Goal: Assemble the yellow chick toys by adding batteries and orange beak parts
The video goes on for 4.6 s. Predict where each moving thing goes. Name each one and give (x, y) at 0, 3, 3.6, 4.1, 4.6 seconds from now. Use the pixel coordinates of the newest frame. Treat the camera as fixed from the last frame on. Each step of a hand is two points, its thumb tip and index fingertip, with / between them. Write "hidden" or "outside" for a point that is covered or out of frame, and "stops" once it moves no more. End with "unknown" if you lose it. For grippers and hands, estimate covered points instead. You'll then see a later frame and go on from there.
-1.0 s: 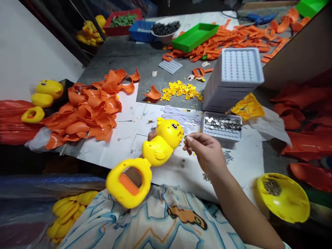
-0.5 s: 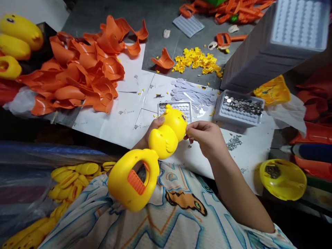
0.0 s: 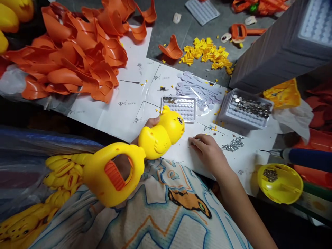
yellow chick toy with ring handle: (151, 143) hidden (132, 137) (132, 130) (136, 132)
small silver button battery: hidden (198, 140) (171, 123) (162, 112) (163, 107)
right hand: (193, 144)/(189, 138) (195, 148)/(213, 128) (175, 132)/(179, 109) (184, 62)/(189, 62) (177, 95)/(177, 103)

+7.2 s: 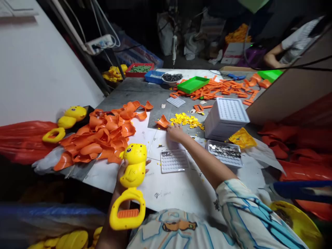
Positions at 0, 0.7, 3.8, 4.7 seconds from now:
yellow chick toy with ring handle: (133, 176) (163, 198) hidden (162, 209)
orange lower beak piece: (162, 122) (207, 180) hidden hidden
orange upper beak piece: hidden hidden (241, 134) (192, 171)
left hand: (127, 160)/(139, 153) (172, 181)/(184, 172) unknown
right hand: (163, 133)/(164, 130) (208, 178)/(216, 171) (237, 139)/(253, 128) (188, 172)/(192, 163)

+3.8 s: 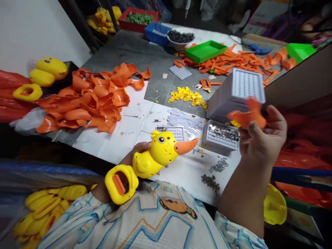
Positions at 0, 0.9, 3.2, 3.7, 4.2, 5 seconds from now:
yellow chick toy with ring handle: hidden (151, 178) hidden (161, 155) (163, 156) (162, 158)
orange upper beak piece: (249, 116) (186, 148) hidden (171, 110) stops
white plastic pull tab: hidden hidden (194, 128) (220, 131) (221, 133) (196, 139)
right hand: (243, 121)/(266, 110) (182, 148)/(188, 140) (191, 122)/(191, 120) (205, 130)/(203, 132) (205, 131)/(207, 134) (184, 138)/(185, 139)

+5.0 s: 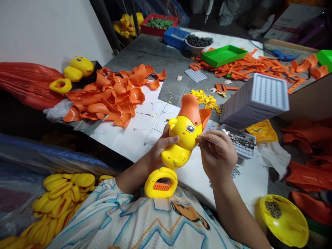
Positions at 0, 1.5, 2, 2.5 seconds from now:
yellow chick toy with ring handle: (174, 156) (176, 163) (168, 174) (163, 166)
orange lower beak piece: (205, 117) (223, 133) (207, 170) (197, 169)
orange upper beak piece: (190, 109) (205, 121) (199, 160) (190, 152)
white plastic pull tab: (212, 140) (176, 153) (170, 155) (167, 156)
right hand: (199, 139)/(200, 139) (203, 155)/(213, 126) unknown

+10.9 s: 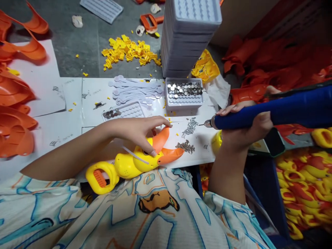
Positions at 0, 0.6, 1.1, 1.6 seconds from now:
orange lower beak piece: (171, 156) (172, 138) (170, 140) (169, 141)
orange upper beak piece: (160, 140) (160, 128) stops
blue electric screwdriver: (275, 113) (258, 95) (251, 104) (235, 110)
left hand: (154, 151)/(169, 128) (162, 142)/(168, 113) (161, 136)/(167, 115) (159, 140)/(168, 115)
right hand: (261, 113)/(247, 107) (252, 92)/(226, 97) (278, 98)/(244, 94) (273, 107)/(222, 107)

